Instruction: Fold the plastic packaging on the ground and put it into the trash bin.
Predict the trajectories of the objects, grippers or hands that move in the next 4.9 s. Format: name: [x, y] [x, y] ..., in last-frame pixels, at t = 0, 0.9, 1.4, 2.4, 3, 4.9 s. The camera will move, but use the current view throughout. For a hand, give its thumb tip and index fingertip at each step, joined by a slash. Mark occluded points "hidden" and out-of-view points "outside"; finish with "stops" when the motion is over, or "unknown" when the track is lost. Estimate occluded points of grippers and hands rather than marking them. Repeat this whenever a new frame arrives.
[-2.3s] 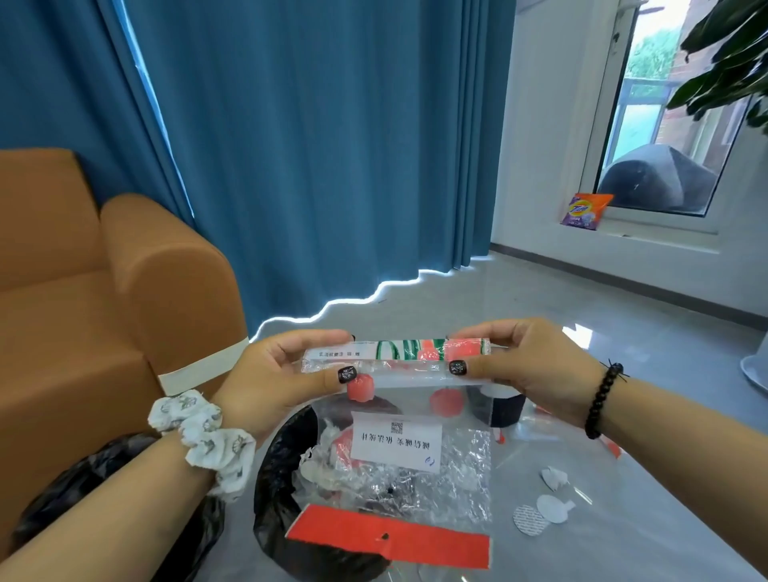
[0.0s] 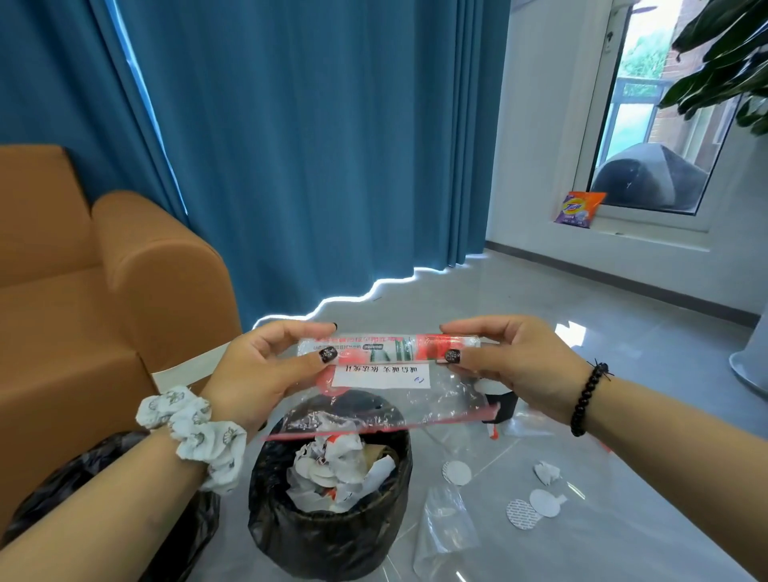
cherry-print plastic packaging with red strip: [386, 382] [385, 389] [386, 373] [384, 396] [444, 406] [342, 461]
trash bin with black liner: [330, 492] [330, 492] [330, 492] [330, 492] [344, 488] [329, 528]
left hand: [327, 364]/[331, 336] [343, 370]/[333, 334] [332, 368]/[340, 349] [346, 405]/[347, 375] [346, 517]/[343, 479] [262, 494]/[255, 476]
right hand: [453, 362]/[442, 339] [446, 362]/[445, 346] [453, 356]/[441, 348] [437, 376]/[430, 370] [478, 370]/[473, 356] [372, 456]/[365, 460]

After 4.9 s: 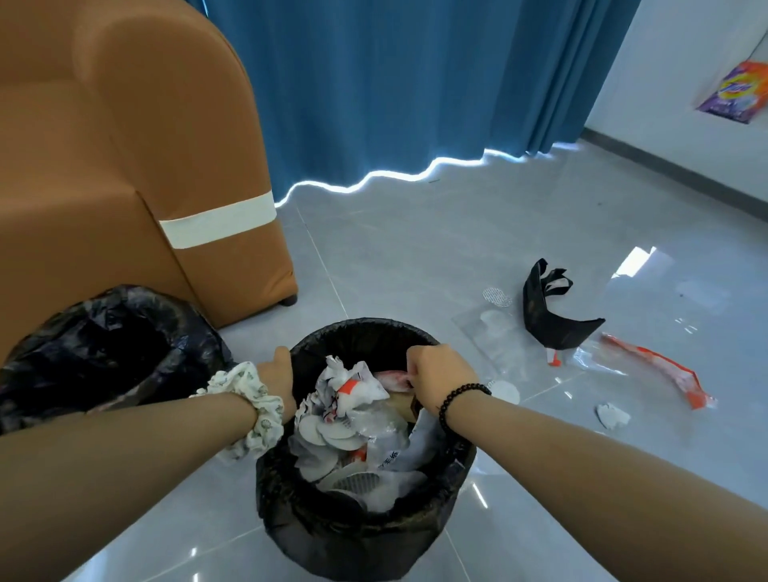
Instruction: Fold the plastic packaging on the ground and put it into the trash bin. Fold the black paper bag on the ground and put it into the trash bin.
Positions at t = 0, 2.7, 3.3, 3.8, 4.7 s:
cherry-print plastic packaging with red strip: [394, 382] [462, 276] hidden hidden hidden
trash bin with black liner: [364, 450] [473, 371] hidden hidden hidden
black ChaPanda paper bag: [552, 317] [570, 309] [645, 199] [592, 433] [651, 532]
left hand: [286, 386]/[278, 364] [460, 320]/[429, 288] [621, 176]/[524, 53] [529, 244]/[528, 245] [685, 240]/[641, 308]
right hand: [424, 372]/[415, 375] [589, 237]/[580, 236] [767, 157]/outside [638, 369]/[628, 226] [724, 304]/[732, 308]

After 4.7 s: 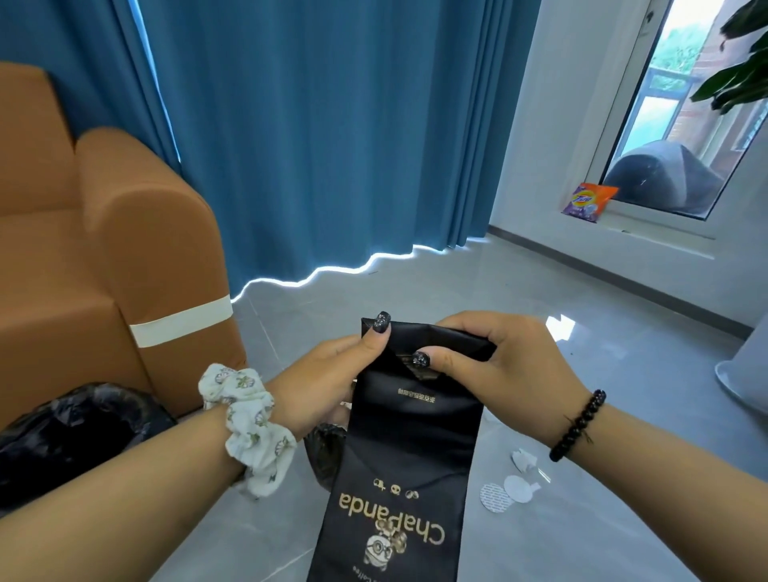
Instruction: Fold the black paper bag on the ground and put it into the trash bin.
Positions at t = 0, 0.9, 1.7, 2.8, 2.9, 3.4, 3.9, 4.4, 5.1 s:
black ChaPanda paper bag: [406, 454] [404, 443] [400, 458] [391, 454] [391, 446] [391, 417] [398, 377] [397, 371] [404, 351]
left hand: [391, 329]/[415, 357] [387, 367]/[382, 315] [405, 358]/[393, 352] [394, 335]/[406, 361] [388, 350]/[398, 360] [389, 389]/[381, 328] [378, 322]/[415, 350] [394, 367]/[391, 335] [399, 357]/[409, 346]
right hand: [421, 352]/[423, 353] [422, 367]/[424, 310] [432, 362]/[412, 336] [426, 376]/[417, 336] [428, 379]/[418, 347] [419, 387]/[417, 335] [436, 360]/[438, 306] [458, 373]/[430, 338] [429, 363]/[429, 327]

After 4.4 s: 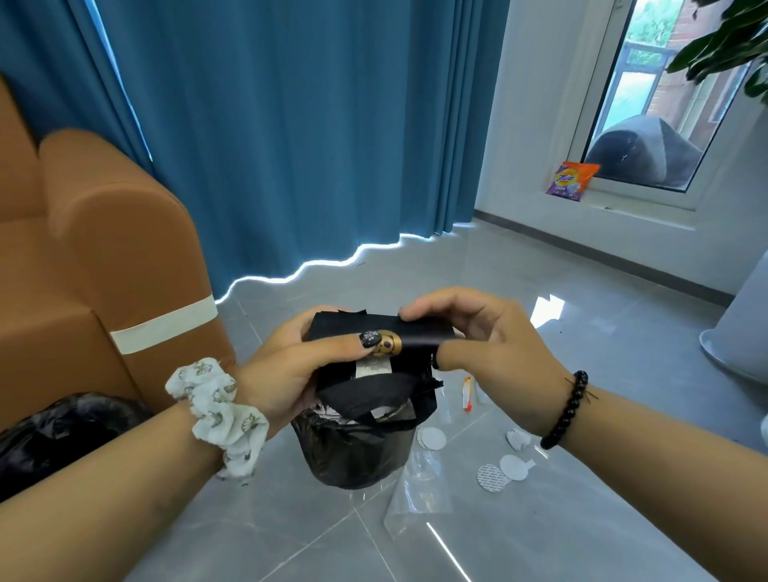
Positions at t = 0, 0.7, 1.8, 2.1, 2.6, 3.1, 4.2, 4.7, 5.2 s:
trash bin with black liner: [354, 442] [354, 442] [354, 442] [370, 416] [363, 406] [350, 445] [413, 480] [464, 487] [419, 487]
black ChaPanda paper bag: [378, 360] [389, 339] [407, 353] [419, 349] [417, 373] [415, 371] [383, 366] [354, 422] [355, 434]
left hand: [374, 356]/[372, 324] [379, 346]/[391, 334] [378, 397]/[363, 371] [351, 409]/[330, 418] [348, 411]/[348, 426] [305, 404]/[306, 414] [305, 430]/[326, 412] [336, 439]/[369, 392] [323, 447]/[350, 430]
right hand: [439, 358]/[408, 324] [411, 350]/[410, 314] [429, 358]/[432, 325] [447, 355]/[449, 323] [446, 370]/[440, 340] [440, 368]/[432, 337] [396, 374]/[411, 338] [368, 415]/[368, 372] [366, 416]/[373, 382]

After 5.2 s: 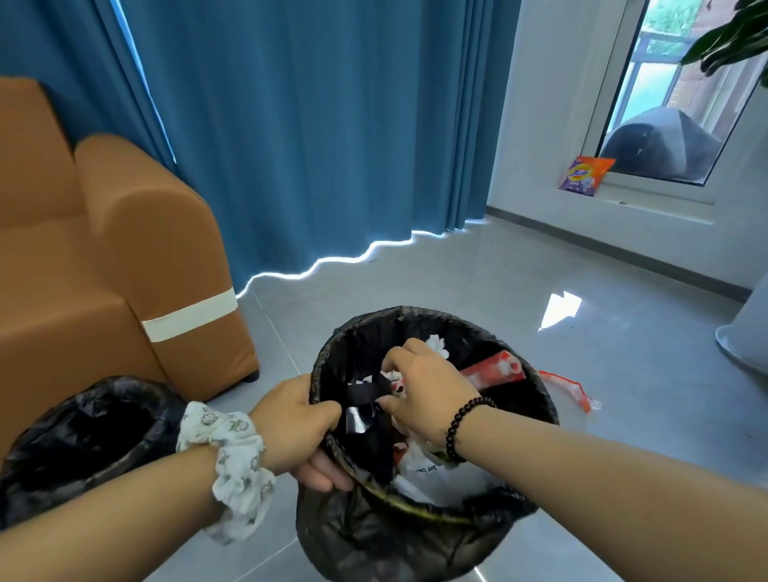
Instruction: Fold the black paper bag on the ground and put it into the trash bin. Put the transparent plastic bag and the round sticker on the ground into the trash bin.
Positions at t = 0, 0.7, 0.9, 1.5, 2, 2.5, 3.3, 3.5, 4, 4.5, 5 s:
trash bin with black liner: [420, 450] [306, 437] [303, 430] [317, 418] stops
black ChaPanda paper bag: [366, 418] [305, 405] stops
transparent plastic bag: [425, 476] [425, 476] [425, 476] [425, 476] [425, 476] [425, 476] [421, 460] [419, 461] [433, 468] [496, 574] [510, 559]
left hand: [335, 416]/[359, 402] [266, 422]/[275, 429] [265, 423]/[275, 417] [301, 437]/[303, 443] [393, 522]/[388, 508] [415, 516]/[418, 479] [416, 499]/[426, 468] [423, 507]/[440, 486] [440, 493]/[445, 474] [493, 497]/[476, 454] [491, 500]/[495, 484]
right hand: [374, 392]/[381, 363] [413, 391]/[405, 389] [418, 400]/[415, 399] [450, 430]/[450, 431] [478, 473]/[478, 470] [513, 515]/[505, 513] [537, 530]/[529, 527] [526, 528]/[519, 525] [520, 521]/[512, 516] [513, 491]/[506, 477] [531, 500]/[518, 486]

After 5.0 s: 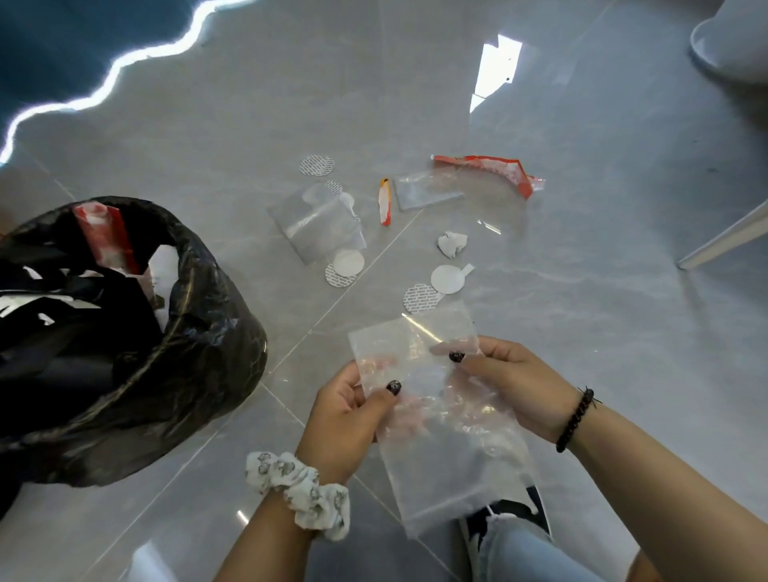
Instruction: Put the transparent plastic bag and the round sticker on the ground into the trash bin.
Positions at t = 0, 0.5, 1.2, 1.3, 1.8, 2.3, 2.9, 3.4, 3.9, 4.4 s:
transparent plastic bag: [438, 418] [424, 432] [442, 420] [443, 416] [430, 412] [424, 404] [421, 396] [416, 388] [406, 398] [303, 296]
left hand: [394, 387]/[398, 362] [358, 385]/[393, 385] [386, 393]/[394, 376] [382, 389]/[397, 375] [381, 389]/[385, 372] [369, 393]/[384, 378] [381, 393]/[378, 377] [378, 391]/[371, 371] [388, 392]/[394, 389] [251, 315]/[238, 318]
right hand: [453, 366]/[431, 356] [477, 355]/[441, 377] [456, 367]/[446, 365] [473, 371]/[449, 361] [457, 385]/[441, 361] [467, 389]/[447, 378] [458, 383]/[446, 374] [452, 389]/[443, 359] [439, 386]/[433, 379] [412, 328]/[390, 292]

